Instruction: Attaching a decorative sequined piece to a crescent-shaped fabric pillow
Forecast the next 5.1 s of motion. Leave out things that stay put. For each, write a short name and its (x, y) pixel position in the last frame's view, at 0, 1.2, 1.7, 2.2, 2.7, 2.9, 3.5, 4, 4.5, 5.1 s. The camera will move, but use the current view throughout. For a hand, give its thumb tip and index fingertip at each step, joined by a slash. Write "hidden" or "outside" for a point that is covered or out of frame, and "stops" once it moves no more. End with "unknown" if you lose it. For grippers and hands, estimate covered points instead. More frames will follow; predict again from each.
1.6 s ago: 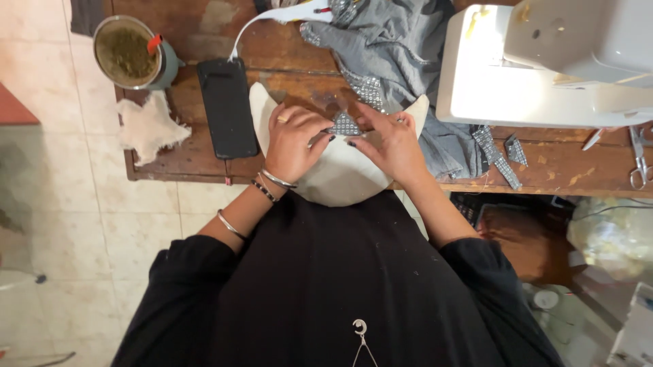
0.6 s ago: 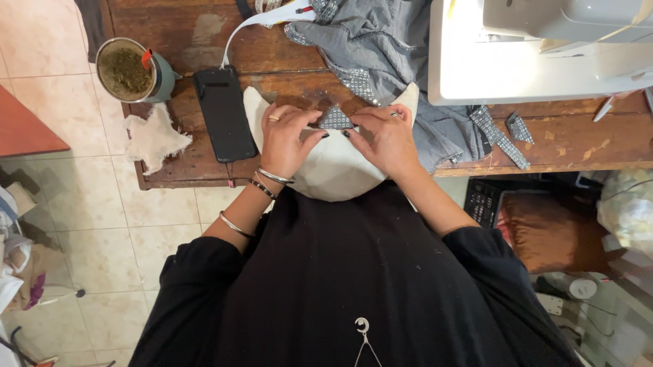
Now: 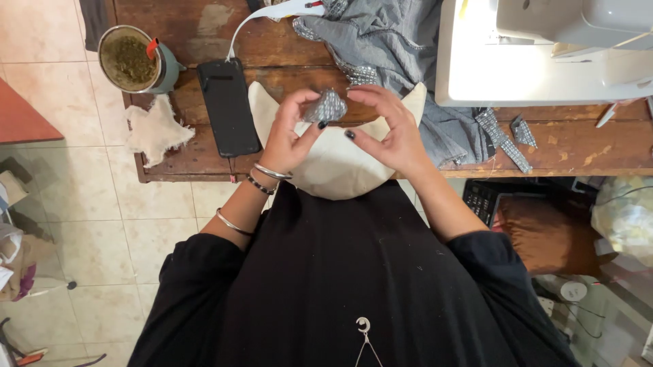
cream crescent-shaped fabric pillow: (335, 165) (327, 166) (323, 166) (321, 163) (322, 161) (319, 159) (323, 168) stops
triangular gray sequined piece: (328, 108) (339, 113) (341, 117) (330, 115) (333, 114) (329, 114) (338, 117) (344, 116) (352, 141) (343, 139)
left hand: (322, 122)/(316, 93) (340, 123)/(341, 96) (339, 133)/(345, 96) (338, 132)/(331, 101) (337, 127)/(335, 101) (332, 122)/(332, 99) (342, 130)/(324, 96) (341, 130)/(332, 101) (346, 156)/(341, 125) (340, 163)/(322, 110)
right hand: (347, 131)/(350, 95) (344, 138)/(344, 127) (350, 129)/(355, 122) (343, 123)/(344, 119) (338, 117)/(337, 98) (334, 115)/(338, 102) (346, 132)/(355, 89) (341, 151)/(359, 88) (345, 160)/(356, 114) (339, 152)/(361, 115)

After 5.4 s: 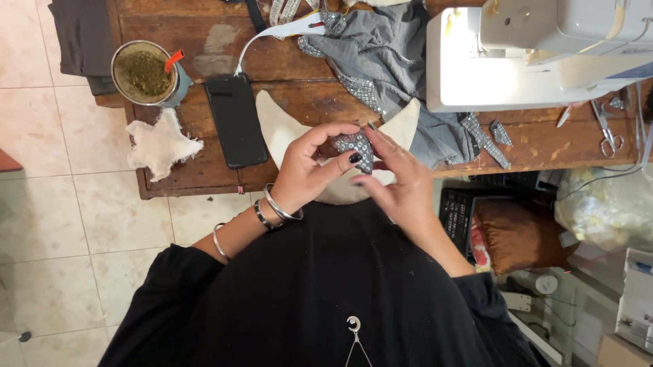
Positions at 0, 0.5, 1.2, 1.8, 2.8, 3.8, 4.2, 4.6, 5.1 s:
triangular gray sequined piece: (356, 150) (362, 184) (357, 168) (376, 149) (381, 153) (376, 173) (374, 162) (375, 160) (372, 149)
left hand: (357, 157)/(352, 126) (364, 196)/(364, 127) (364, 179)/(364, 137) (371, 168)/(364, 126) (370, 152)/(374, 129) (373, 174)/(387, 148) (375, 168)/(375, 140) (374, 161)/(372, 139) (365, 141)/(368, 133)
right hand: (348, 177)/(369, 131) (374, 169)/(378, 171) (412, 162)/(402, 162) (390, 160)/(395, 131) (397, 160)/(387, 144) (389, 165)/(377, 162) (375, 169)/(384, 143) (392, 164)/(387, 129) (424, 161)/(398, 128)

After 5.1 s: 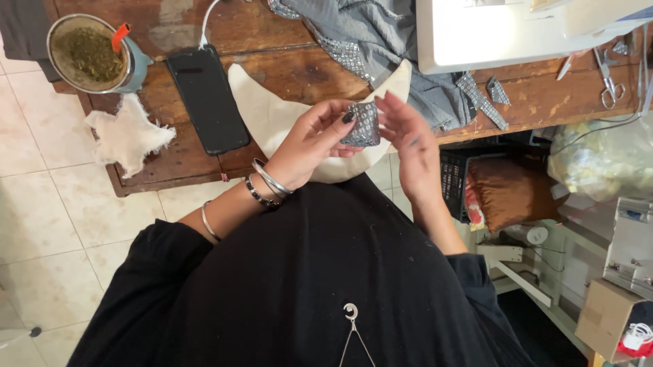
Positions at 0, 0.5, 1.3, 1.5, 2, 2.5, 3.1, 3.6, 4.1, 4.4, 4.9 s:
triangular gray sequined piece: (362, 124) (369, 116) (365, 120) (362, 136) (361, 134) (357, 148) (375, 134) (371, 139) (360, 149) (352, 148) (337, 140)
left hand: (354, 117)/(357, 106) (357, 134)/(354, 104) (361, 143)/(339, 93) (365, 161)/(373, 109) (371, 157)/(366, 110) (357, 134)/(359, 125) (365, 147)/(367, 128) (366, 159)/(368, 130) (357, 164)/(356, 125) (358, 175)/(355, 133) (338, 151)/(335, 123)
right hand: (421, 135)/(389, 97) (370, 134)/(380, 113) (371, 135)/(373, 122) (372, 141)/(368, 131) (370, 147)/(380, 126) (368, 139)/(370, 133) (357, 155)/(380, 106) (350, 157)/(375, 108) (410, 127)/(351, 124) (362, 138)/(351, 142) (376, 131)/(347, 116)

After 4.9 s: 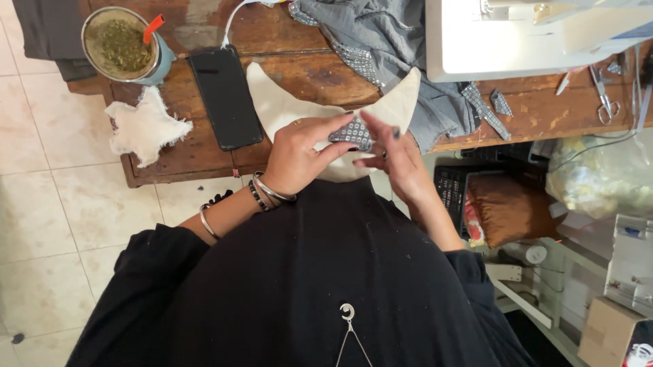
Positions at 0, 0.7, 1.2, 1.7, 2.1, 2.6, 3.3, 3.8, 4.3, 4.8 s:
cream crescent-shaped fabric pillow: (335, 147) (335, 147) (344, 135) stops
triangular gray sequined piece: (353, 134) (348, 117) (339, 90) (352, 99) (352, 102) (354, 94) (349, 94) stops
left hand: (353, 146)/(352, 117) (355, 126)/(349, 94) (340, 102)/(338, 73) (350, 108)/(351, 88) (345, 112)/(346, 92) (344, 119)/(349, 85) (343, 113)/(346, 98) (340, 109)/(345, 99) (340, 108)/(344, 100) (342, 106)/(345, 91)
right hand: (391, 126)/(361, 114) (364, 119)/(366, 111) (364, 132)/(363, 125) (364, 110)/(377, 94) (363, 113)/(373, 91) (365, 118)/(374, 104) (364, 106)/(364, 96) stops

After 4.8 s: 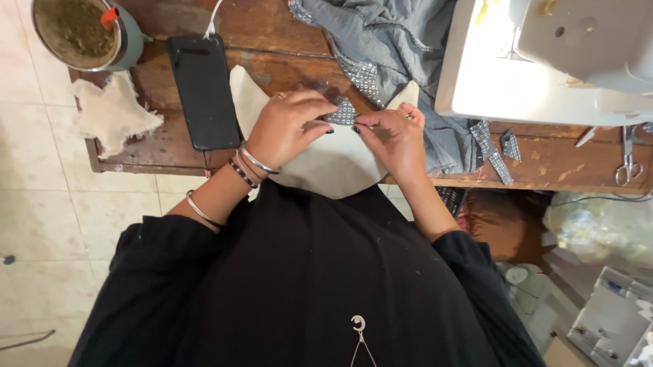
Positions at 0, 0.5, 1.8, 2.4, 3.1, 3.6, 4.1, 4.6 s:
cream crescent-shaped fabric pillow: (331, 161) (345, 161) (358, 135) (357, 136) (355, 136) (352, 141) (350, 140) (342, 136)
triangular gray sequined piece: (342, 113) (341, 114) (321, 122) (311, 129) (311, 132) (306, 137) (303, 133) (302, 114)
left hand: (332, 126)/(338, 110) (340, 129)/(353, 97) (328, 134)/(314, 113) (305, 146)/(314, 114) (301, 148)/(314, 118) (298, 154)/(314, 125) (294, 150)/(311, 121) (289, 136)/(306, 90)
right hand: (355, 128)/(360, 122) (404, 127)/(412, 118) (442, 142)/(436, 129) (312, 162)/(326, 149) (314, 159)/(328, 147) (326, 161)/(331, 131) (317, 151)/(320, 126) (322, 133)/(324, 106)

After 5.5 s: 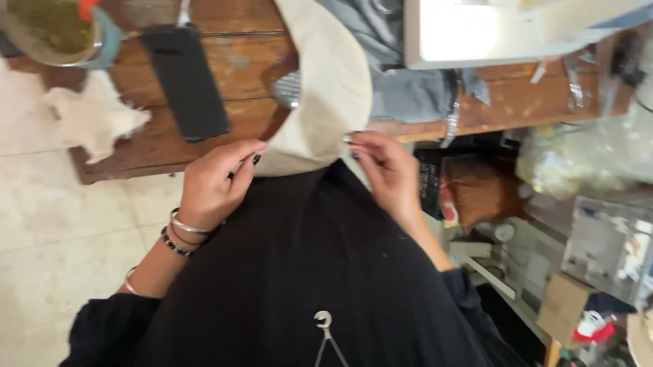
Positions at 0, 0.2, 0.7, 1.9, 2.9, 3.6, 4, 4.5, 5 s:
narrow gray sequined strip: (451, 124) (451, 124) (451, 124) (430, 143) (301, 115) (303, 111) (303, 112) (289, 93) (304, 82)
left hand: (256, 157)/(265, 143) (293, 167)/(303, 156) (411, 173)/(415, 164) (425, 149)/(429, 131) (299, 123)/(300, 126) (301, 117)/(286, 127) (300, 119)/(286, 129) (286, 120)/(276, 122) (292, 120)/(294, 120)
right hand: (356, 152)/(356, 135) (344, 163)/(350, 138) (420, 170)/(407, 152) (440, 139)/(439, 137) (279, 85)/(274, 82) (278, 81)/(273, 77) (279, 83)/(273, 80) (278, 66)/(276, 63) (309, 46)/(311, 46)

